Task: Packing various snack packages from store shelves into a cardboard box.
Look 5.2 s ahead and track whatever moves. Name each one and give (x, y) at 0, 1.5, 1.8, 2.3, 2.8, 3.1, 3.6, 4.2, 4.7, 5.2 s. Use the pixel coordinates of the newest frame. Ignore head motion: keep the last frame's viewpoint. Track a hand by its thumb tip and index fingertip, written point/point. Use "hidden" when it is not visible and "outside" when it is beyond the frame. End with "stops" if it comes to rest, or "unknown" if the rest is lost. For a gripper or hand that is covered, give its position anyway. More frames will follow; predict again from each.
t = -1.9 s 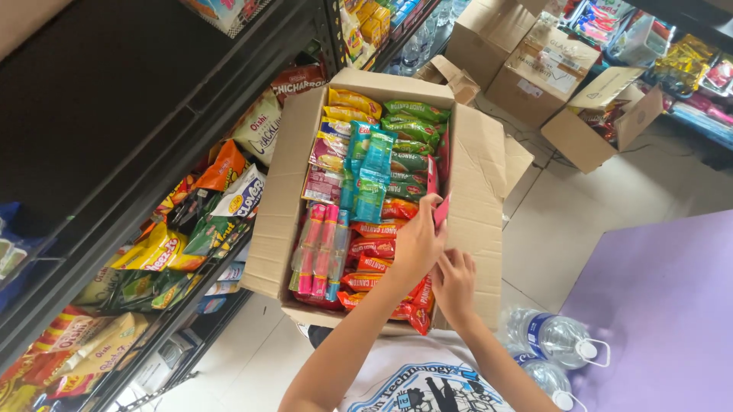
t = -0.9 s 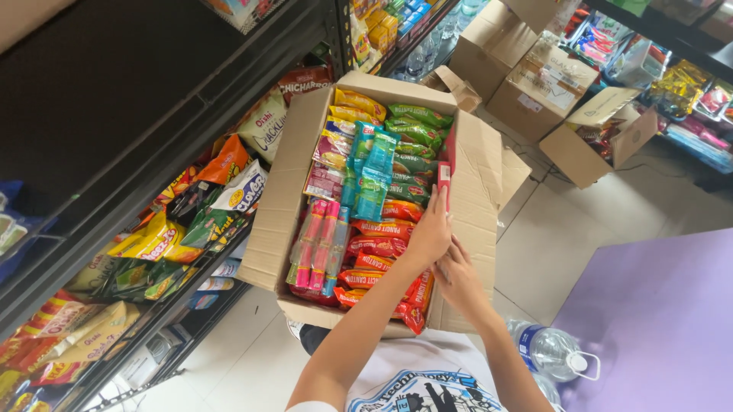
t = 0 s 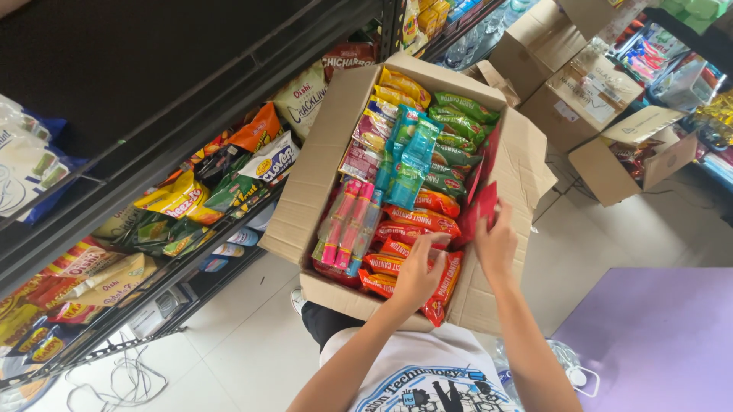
red collagen pouches: (478, 214) (454, 192) (454, 192) (454, 192) (454, 192) (454, 192) (454, 192) (481, 191) (490, 189) (523, 196)
white and blue Gingerbon packs: (17, 169) (17, 169) (17, 169) (33, 138) outside (124, 154) (262, 226) (376, 260) (386, 261) (396, 251)
left hand: (444, 255)/(447, 237) (397, 282)/(398, 269) (167, 242)/(162, 220) outside/(4, 260) (0, 253)/outside (142, 240)/(119, 209) (242, 263)/(251, 246) (377, 286)/(364, 266) (394, 284)/(367, 269) (402, 263)/(371, 226)
right hand: (484, 217)/(498, 198) (386, 209)/(393, 194) (251, 196)/(247, 183) (56, 156)/(91, 115) outside/(13, 95) (117, 191)/(139, 155) (320, 230)/(325, 218) (456, 207)/(489, 196) (490, 200)/(501, 193) (543, 207)/(546, 200)

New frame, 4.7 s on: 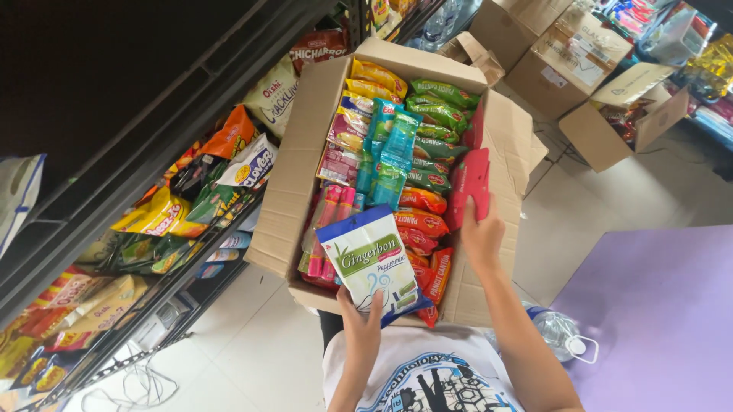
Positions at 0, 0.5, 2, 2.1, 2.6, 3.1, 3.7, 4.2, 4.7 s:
red collagen pouches: (470, 187) (502, 196) (538, 109) (534, 112) (564, 120) (593, 113) (574, 139) (601, 122) (531, 103)
red collagen pouches: (475, 126) (475, 126) (499, 104) (506, 106) (492, 109) (489, 115) (489, 118) (491, 119) (481, 120)
white and blue Gingerbon packs: (373, 264) (380, 257) (393, 251) stops
left hand: (381, 294)/(353, 280) (386, 274)/(349, 242) (492, 115)/(465, 94) (499, 129)/(486, 105) (499, 131)/(493, 103) (479, 146)/(478, 125) (490, 137)/(474, 118) (481, 124)/(480, 120) (467, 131)/(469, 123)
right hand: (470, 198)/(481, 188) (522, 206)/(525, 197) (518, 130)/(546, 99) (513, 133)/(532, 108) (563, 131)/(561, 120) (592, 126)/(588, 119) (577, 151)/(573, 148) (606, 129)/(607, 121) (532, 114)/(568, 66)

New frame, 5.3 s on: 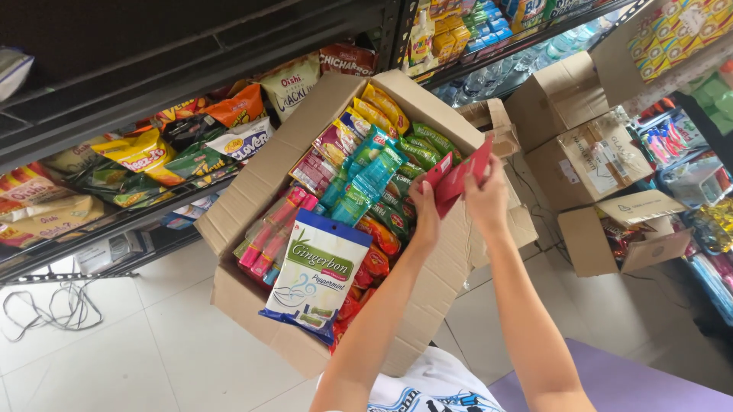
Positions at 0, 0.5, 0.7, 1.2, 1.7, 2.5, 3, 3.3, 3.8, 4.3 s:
red collagen pouches: (466, 173) (527, 169) (540, 179) (498, 211) (465, 186) (446, 198) (444, 200) (439, 201) (436, 206) (447, 188)
red collagen pouches: (435, 177) (454, 184) (457, 198) (447, 192) (440, 196) hidden hidden hidden hidden hidden
left hand: (425, 183)/(423, 175) (437, 203)/(435, 190) (434, 220)/(436, 205) (395, 216)/(397, 203) (439, 229)/(438, 206) (415, 227)/(416, 227) (426, 220)/(423, 218) (441, 224)/(417, 215) (427, 221)/(424, 211) (434, 208)/(432, 213)
right hand: (469, 174)/(485, 153) (535, 173)/(540, 166) (546, 180)/(553, 172) (517, 223)/(513, 212) (462, 199)/(493, 168) (432, 205)/(453, 172) (449, 188)/(453, 168) (447, 182)/(458, 156) (445, 186)/(443, 167) (445, 194)/(452, 174)

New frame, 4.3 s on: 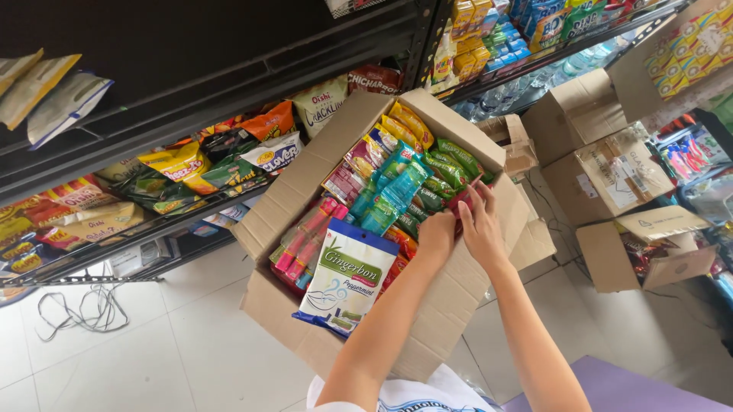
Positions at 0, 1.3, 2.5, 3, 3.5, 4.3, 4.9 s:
red collagen pouches: (464, 200) (431, 200) stops
white and blue Gingerbon packs: (346, 278) (346, 278) (333, 278) (324, 281) (330, 275) stops
bunch of teal wafer packs: (391, 189) (378, 183) (378, 173) (432, 271) (408, 288) (271, 268) (265, 275)
left hand: (451, 219)/(449, 224) (293, 241)/(285, 217) (343, 325)/(338, 270) (336, 294)/(341, 265) (432, 276)/(418, 239) (265, 240)/(303, 235) (258, 249)/(294, 244)
right hand: (463, 205)/(469, 187) (367, 205)/(400, 193) (387, 164)/(381, 168) (435, 282)/(441, 269) (403, 293)/(429, 279) (366, 192)/(377, 192) (357, 168)/(397, 192)

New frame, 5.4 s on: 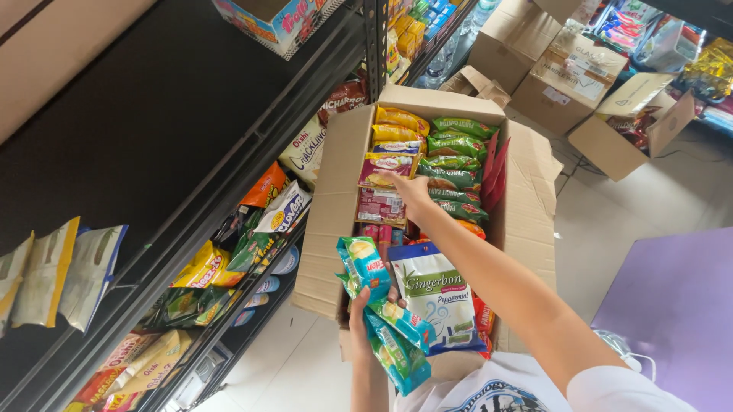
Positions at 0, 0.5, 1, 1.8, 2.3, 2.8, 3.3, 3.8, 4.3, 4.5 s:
bunch of teal wafer packs: (383, 311) (382, 314) (396, 308) (410, 304) (426, 309) (429, 314) (431, 315) (431, 316) (437, 313) (438, 313)
stack of maroon and yellow sachets: (387, 183) (448, 147) (537, 256) (515, 249) (491, 227) (485, 214) (488, 205) (492, 217) (496, 213) (494, 207)
left hand: (366, 288)/(388, 268) (364, 292)/(385, 272) (381, 283)/(400, 268) (398, 283)/(412, 268) (423, 291)/(424, 283) (426, 296)/(424, 286) (433, 299)/(424, 286) (433, 301)/(416, 280) (437, 300)/(419, 282) (439, 300)/(421, 285)
right hand: (382, 172)/(404, 174) (441, 148)/(454, 130) (528, 240)/(525, 240) (513, 238)/(535, 221) (491, 224)/(512, 195) (490, 228)/(509, 191) (493, 230)/(508, 196) (485, 233)/(514, 201) (484, 228)/(501, 195) (486, 218)/(501, 187)

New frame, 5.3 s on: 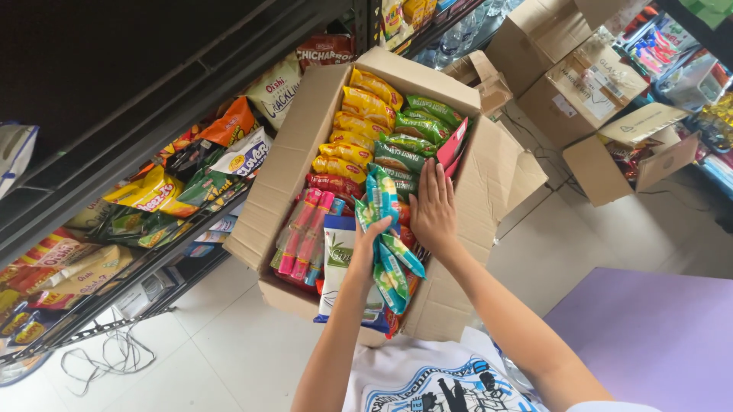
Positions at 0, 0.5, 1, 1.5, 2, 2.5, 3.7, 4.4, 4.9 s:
white and blue Gingerbon packs: (344, 269) (344, 269) (344, 269) (344, 269) (363, 279) (377, 140) (348, 148) stops
bunch of teal wafer packs: (387, 237) (375, 250) (372, 246) (325, 267) (249, 344) (242, 357) (270, 312) (332, 314) (336, 257)
stack of maroon and yellow sachets: (430, 196) (430, 198) (433, 201) (436, 203) (436, 213) stops
left hand: (388, 222)/(371, 197) (369, 229)/(375, 224) (366, 226)/(375, 225) (300, 250)/(328, 220) (215, 337)/(240, 292) (212, 347)/(234, 307) (261, 295)/(265, 275) (333, 320)/(332, 263) (300, 261)/(291, 214)
right hand: (411, 197)/(426, 166) (411, 236)/(426, 203) (410, 215)/(423, 182) (419, 225)/(429, 198) (373, 289)/(393, 258) (390, 138)/(399, 136) (291, 294)/(294, 257) (336, 319)/(356, 301) (335, 251)/(355, 238)

